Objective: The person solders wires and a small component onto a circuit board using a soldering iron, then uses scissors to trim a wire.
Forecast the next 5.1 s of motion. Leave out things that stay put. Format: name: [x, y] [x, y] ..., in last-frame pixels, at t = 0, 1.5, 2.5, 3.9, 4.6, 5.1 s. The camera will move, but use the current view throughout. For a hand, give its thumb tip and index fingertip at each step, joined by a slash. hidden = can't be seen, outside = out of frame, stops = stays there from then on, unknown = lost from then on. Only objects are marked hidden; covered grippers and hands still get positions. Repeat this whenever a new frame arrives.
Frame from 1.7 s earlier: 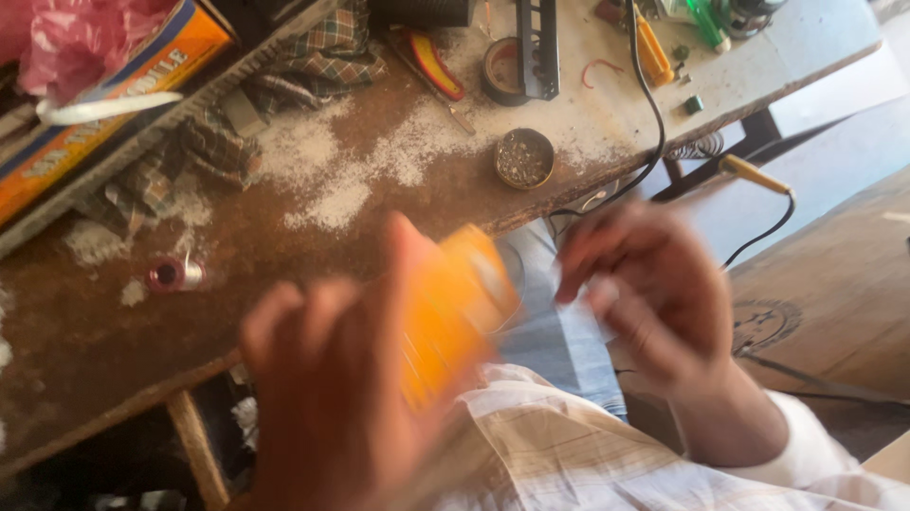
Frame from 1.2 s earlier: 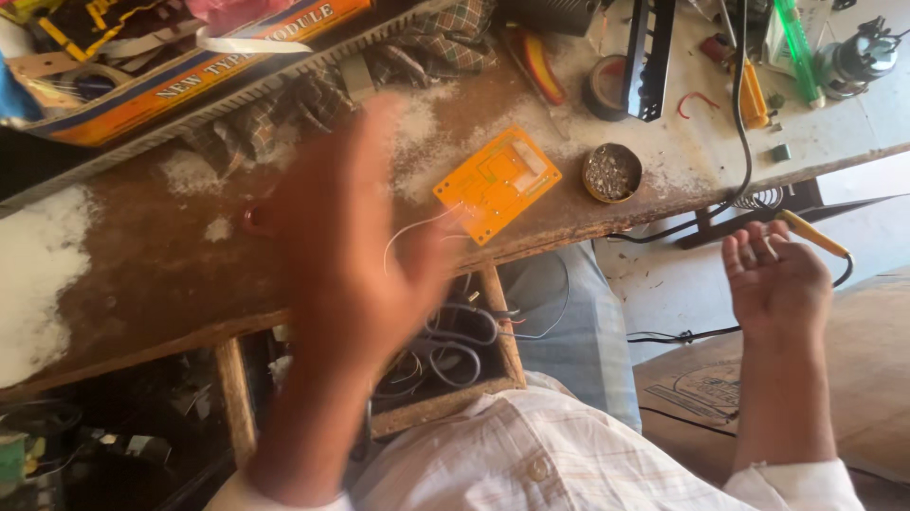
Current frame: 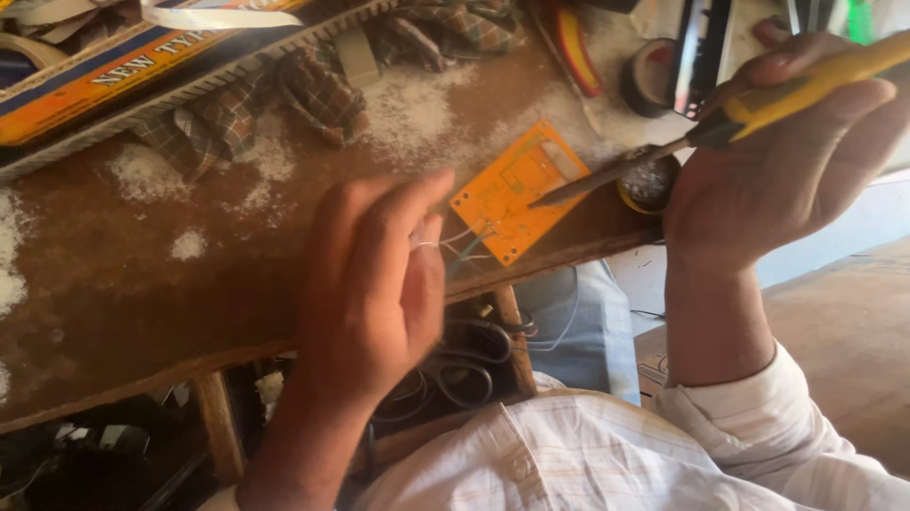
yellow soldering iron: [768, 108] [669, 111] [663, 111] [660, 106] hidden hidden
left hand: [431, 226]/[442, 166] [474, 226]/[462, 231] [425, 213]/[433, 181] [446, 216]/[453, 195] [448, 218]/[457, 191] [447, 215]/[452, 184]
right hand: [882, 107]/[836, 63] [789, 106]/[727, 82] [779, 102]/[720, 79] [773, 107]/[721, 84] unknown

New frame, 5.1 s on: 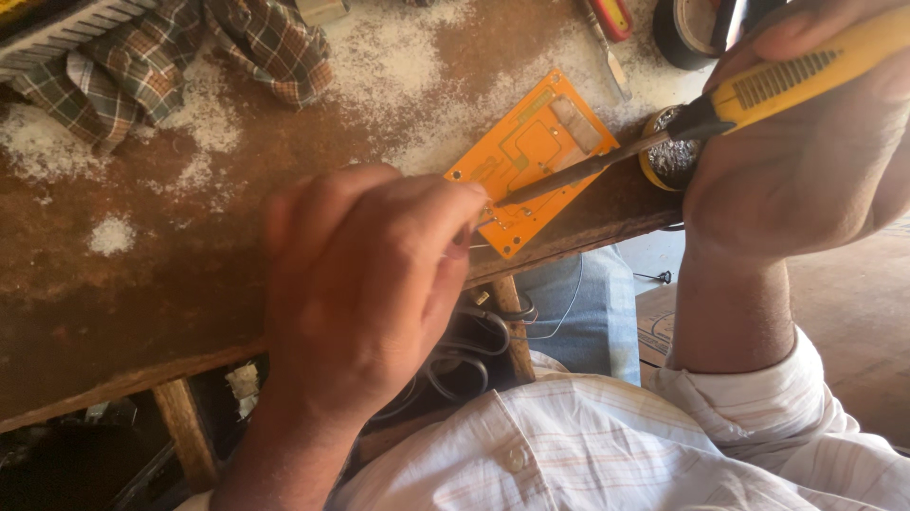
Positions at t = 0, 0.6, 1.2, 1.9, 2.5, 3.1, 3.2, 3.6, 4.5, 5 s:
orange circuit board: [530, 163] [530, 163] [530, 163] [530, 163] [530, 163] [528, 200] [501, 227] [512, 238] [515, 249] outside
yellow soldering iron: hidden [828, 71] [826, 89] [822, 110] outside outside outside outside outside outside
small red solder spool: hidden [364, 199] [364, 206] [365, 206] [350, 196] [336, 187] stops
thin white wire: hidden [441, 234] [441, 234] [441, 234] [441, 234] [400, 266] [348, 285] [335, 281] hidden hidden
left hand: [454, 216]/[463, 186] [417, 173]/[367, 139] [424, 188]/[394, 141] [422, 182]/[400, 154] [462, 258]/[436, 210] [394, 312]/[372, 306] [393, 315]/[375, 291] [352, 351]/[294, 275] [564, 317]/[476, 212] outside/[739, 463]

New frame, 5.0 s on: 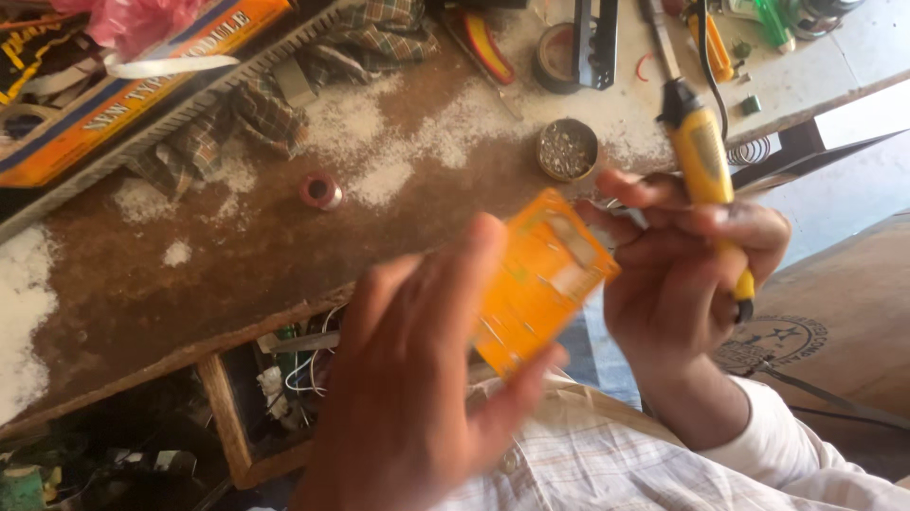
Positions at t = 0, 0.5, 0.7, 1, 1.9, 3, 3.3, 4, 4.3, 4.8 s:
orange circuit board: [537, 281] [631, 427] [629, 445] [635, 357] [475, 223] [406, 241] [404, 227] [385, 203] stops
yellow soldering iron: [700, 149] [795, 226] [800, 234] [802, 210] [592, 143] [478, 152] [481, 148] [753, 123] [795, 109] [684, 126]
green and blue wire pair: hidden [391, 418] [410, 414] [408, 390] [404, 340] [184, 338] [182, 277] [550, 144] [404, 181] [422, 164]
thin white wire: hidden [447, 455] [428, 408] [403, 347] [348, 209] [262, 197] [269, 184] [293, 147] stops
left hand: [553, 359]/[475, 235] outside/[481, 505] outside [444, 468]/[425, 434] [433, 425]/[442, 393] [98, 427]/[97, 399] [65, 296]/[73, 268] [516, 157]/[522, 133] [563, 132]/[560, 122] [566, 138]/[565, 126]
right hand: [727, 287]/[723, 212] outside/[814, 358] outside/[824, 384] [687, 462]/[793, 356] [485, 283]/[576, 220] [417, 284]/[466, 228] [415, 274]/[458, 220] [664, 186]/[723, 174] [640, 189]/[745, 162] [544, 205]/[657, 169]

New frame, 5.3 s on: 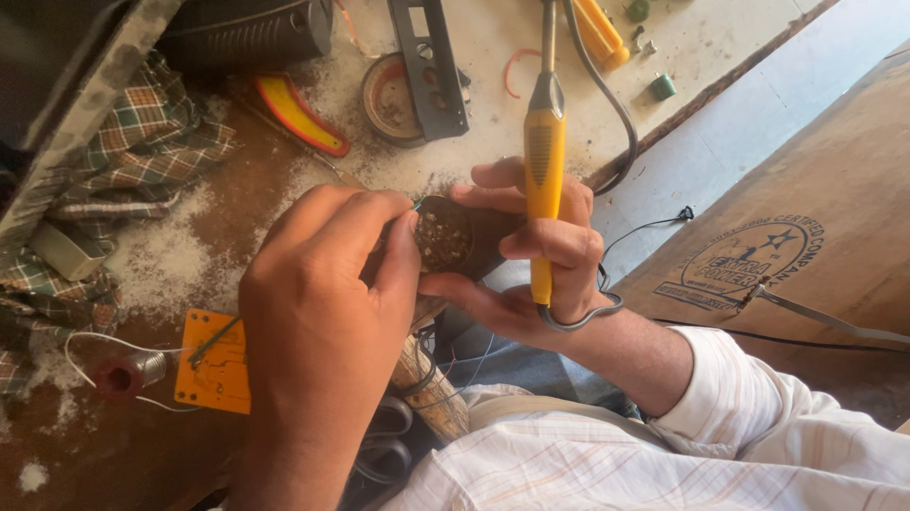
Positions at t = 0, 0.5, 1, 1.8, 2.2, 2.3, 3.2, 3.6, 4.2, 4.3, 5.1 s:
yellow soldering iron: [545, 145] [542, 149] [537, 150] [535, 151] [882, 40] outside [744, 118] [736, 105] [765, 87] [759, 102] [597, 101]
green and blue wire pair: [220, 335] [226, 336] [418, 230] [417, 225] [193, 358] [186, 371] [180, 370] [176, 376] [169, 383] [169, 383] [308, 401]
left hand: [405, 222]/[398, 204] [410, 224]/[405, 207] [406, 247]/[396, 222] [403, 248]/[387, 216] [409, 302]/[402, 282] [413, 301]/[408, 282] [405, 298]/[406, 286] [402, 300]/[402, 291] [395, 305]/[392, 294] [392, 304]/[384, 295] [321, 406]/[295, 401]
right hand: [422, 289]/[519, 240] [422, 288]/[514, 240] [419, 287]/[513, 242] [440, 294]/[529, 234] [899, 121]/outside outside [870, 116]/outside [862, 99]/outside [887, 84]/outside [872, 87]/outside [682, 77]/[660, 4]

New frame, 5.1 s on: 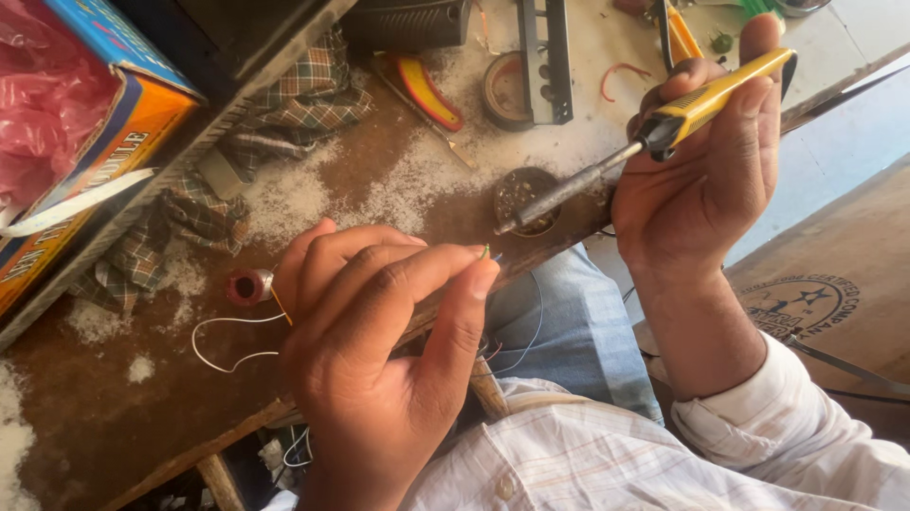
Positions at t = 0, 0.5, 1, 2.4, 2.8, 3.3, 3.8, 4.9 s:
yellow soldering iron: [690, 114] [691, 113] [685, 111] [685, 115] [686, 117] [684, 114] [707, 61] [692, 71]
green and blue wire pair: [489, 254] [498, 242] hidden [476, 246] [478, 249] [477, 251] [368, 247] [368, 247]
thin white wire: [195, 332] [195, 332] [195, 332] [195, 332] [195, 332] [195, 332] [195, 332] [164, 358]
right hand: [768, 96]/[751, 44] [767, 91]/[756, 42] [767, 86]/[751, 34] [770, 90]/[751, 25] [767, 92]/[750, 27] [766, 89]/[750, 26] [770, 83]/[765, 35] [750, 87]/[752, 32]

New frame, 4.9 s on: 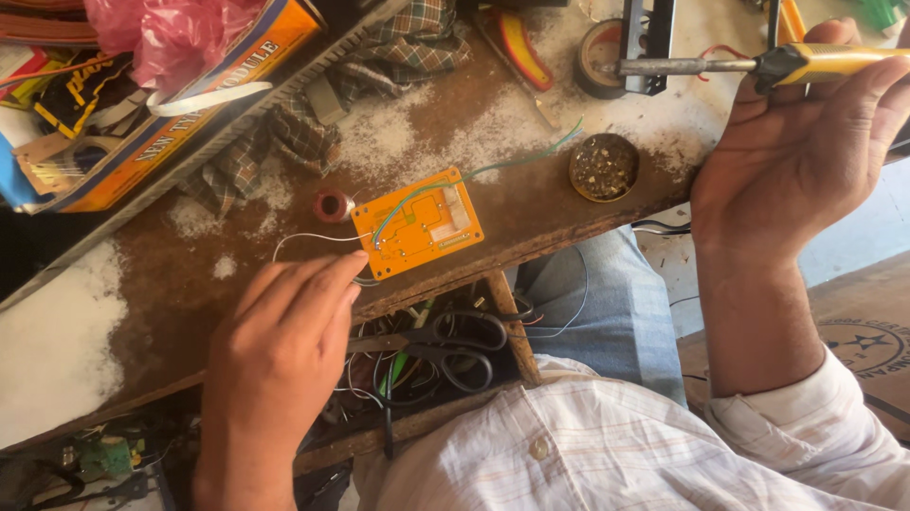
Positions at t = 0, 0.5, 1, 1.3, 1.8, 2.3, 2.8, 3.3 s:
yellow soldering iron: [822, 62] [825, 66] [871, 79] [849, 121] [846, 124] [846, 124] [851, 115] outside
thin white wire: [282, 244] [339, 273] [558, 243] [588, 216] [638, 171] [643, 170] [641, 170] hidden
left hand: [351, 286]/[351, 256] [383, 319]/[375, 291] [539, 257]/[538, 238] [605, 189]/[605, 177] [630, 188]/[622, 180] [633, 187]/[627, 178] [632, 187]/[625, 178] [549, 215]/[550, 195]
right hand: [886, 81]/[897, 29] [901, 78]/outside outside outside outside outside outside outside

